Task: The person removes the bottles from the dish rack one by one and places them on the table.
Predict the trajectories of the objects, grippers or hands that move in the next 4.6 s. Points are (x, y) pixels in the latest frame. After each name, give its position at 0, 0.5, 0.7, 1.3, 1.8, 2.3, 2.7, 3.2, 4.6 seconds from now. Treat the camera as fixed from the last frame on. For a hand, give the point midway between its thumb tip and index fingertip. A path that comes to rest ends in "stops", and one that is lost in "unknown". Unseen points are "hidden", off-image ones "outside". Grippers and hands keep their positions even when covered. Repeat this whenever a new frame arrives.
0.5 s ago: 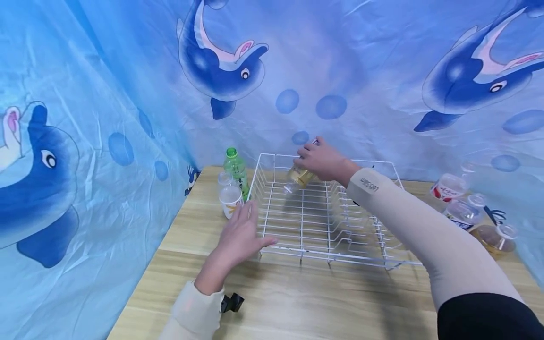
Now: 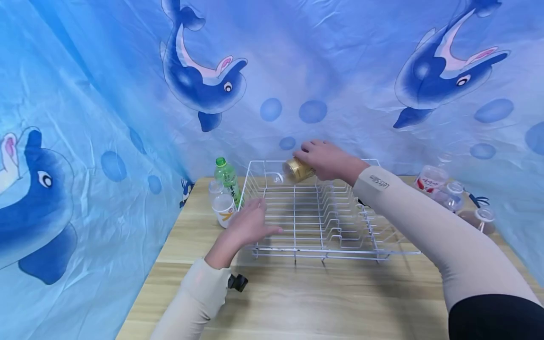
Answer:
bottle with gold and red label: (301, 168) (305, 165) (304, 167) (300, 169) (302, 173) (296, 174) (288, 175) (275, 178) (209, 202)
left hand: (269, 215) (278, 184) (281, 180) (297, 177) (298, 182) (291, 183) (283, 183) (270, 185) (206, 209)
right hand: (302, 164) (302, 167) (301, 169) (297, 173) (299, 177) (343, 197) (384, 210) (394, 220) (397, 220)

